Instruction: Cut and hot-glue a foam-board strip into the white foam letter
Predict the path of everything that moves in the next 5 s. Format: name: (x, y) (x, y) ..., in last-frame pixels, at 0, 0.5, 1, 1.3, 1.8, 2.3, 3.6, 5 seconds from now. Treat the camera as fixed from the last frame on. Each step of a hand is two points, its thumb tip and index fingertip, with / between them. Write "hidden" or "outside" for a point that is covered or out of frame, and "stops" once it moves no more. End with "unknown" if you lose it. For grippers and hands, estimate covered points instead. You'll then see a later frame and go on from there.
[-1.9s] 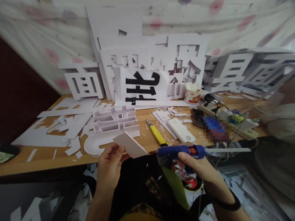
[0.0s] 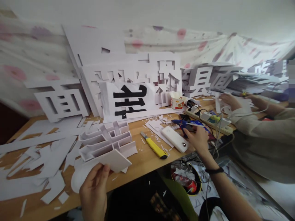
small white foam-board strip: (115, 161) (130, 147) (133, 149) (133, 149) (133, 150) (132, 150) (132, 151) (128, 152)
left hand: (106, 164)/(103, 162) (130, 145)/(132, 144) (133, 148)/(133, 148) (133, 149)/(133, 148) (132, 149)/(134, 149) (132, 149)/(133, 149) (124, 151)/(125, 147) (116, 163)/(123, 152)
right hand: (185, 128)/(190, 128) (157, 156)/(155, 153) (156, 156)/(153, 151) (156, 156)/(154, 149) (156, 156)/(154, 149) (156, 156)/(153, 149) (157, 156)/(155, 149) (140, 148)/(134, 145)

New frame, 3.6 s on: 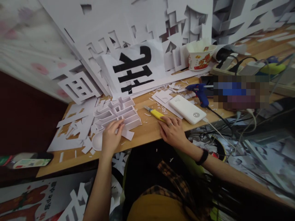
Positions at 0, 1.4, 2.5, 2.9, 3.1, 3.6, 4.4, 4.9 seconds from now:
left hand: (123, 123)/(125, 120) (120, 133)/(124, 124) (123, 129)/(124, 124) stops
right hand: (161, 128)/(159, 121) (142, 121)/(136, 118) stops

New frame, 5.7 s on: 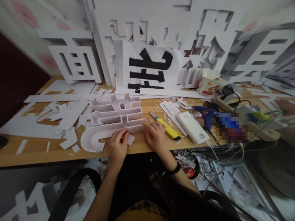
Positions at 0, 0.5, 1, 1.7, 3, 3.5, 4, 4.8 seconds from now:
right hand: (147, 129)/(142, 124) (147, 129)/(141, 124) (147, 129)/(141, 123) (147, 130)/(141, 123) (148, 130)/(141, 124) (147, 131)/(141, 126) (155, 129)/(147, 122) (152, 127)/(149, 123)

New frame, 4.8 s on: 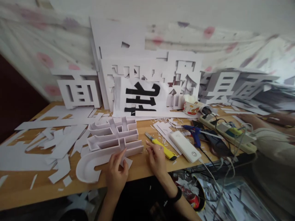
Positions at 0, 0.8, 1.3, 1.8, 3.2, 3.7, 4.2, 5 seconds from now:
white power bank: (185, 146) (185, 146) (185, 146) (185, 146) (244, 137) (273, 132) (241, 147) (181, 145)
right hand: (149, 149)/(145, 144) (165, 120)/(168, 120) (171, 116)/(172, 113) unknown

